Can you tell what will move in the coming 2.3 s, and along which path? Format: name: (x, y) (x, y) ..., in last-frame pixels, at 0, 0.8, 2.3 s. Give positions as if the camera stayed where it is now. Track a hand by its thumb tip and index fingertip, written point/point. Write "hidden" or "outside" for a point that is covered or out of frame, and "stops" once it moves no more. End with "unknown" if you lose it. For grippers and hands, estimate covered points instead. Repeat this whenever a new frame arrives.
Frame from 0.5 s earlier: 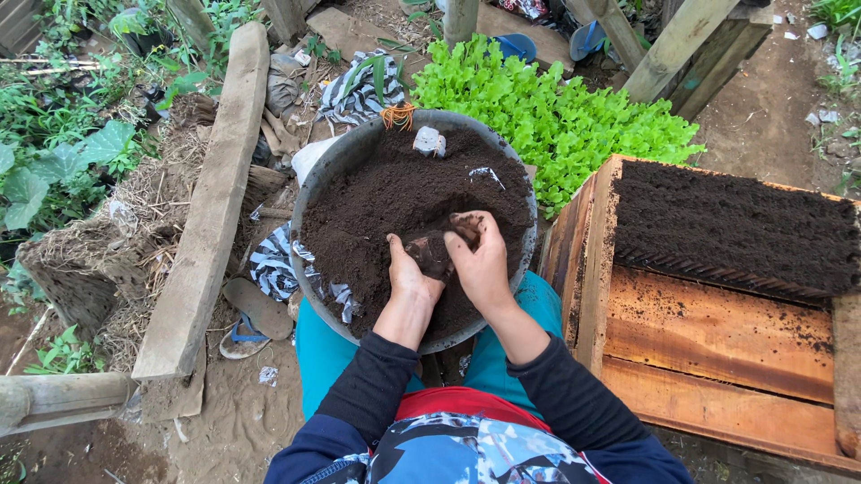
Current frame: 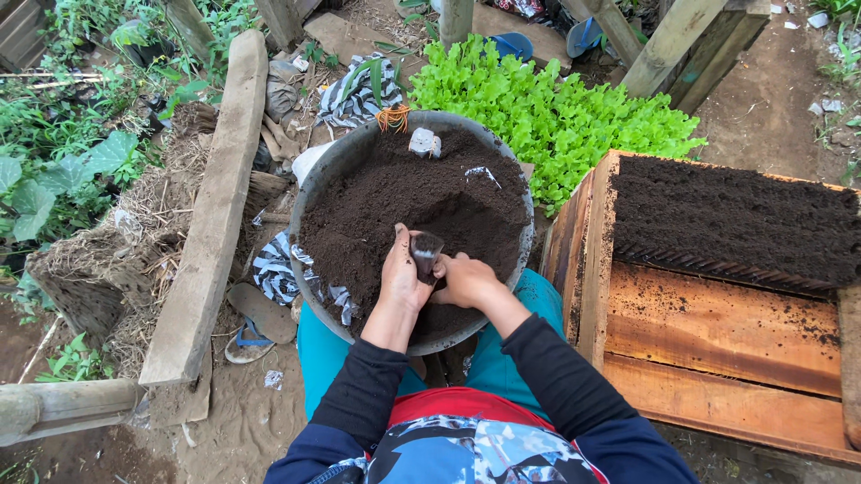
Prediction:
small soil-filled plastic seedling bag: (425, 255) (424, 258) (405, 281)
left hand: (401, 224)/(424, 237) (383, 225)/(416, 228) (360, 261)/(371, 259)
right hand: (430, 299)/(435, 264) (424, 241)/(450, 217) (476, 249)/(472, 241)

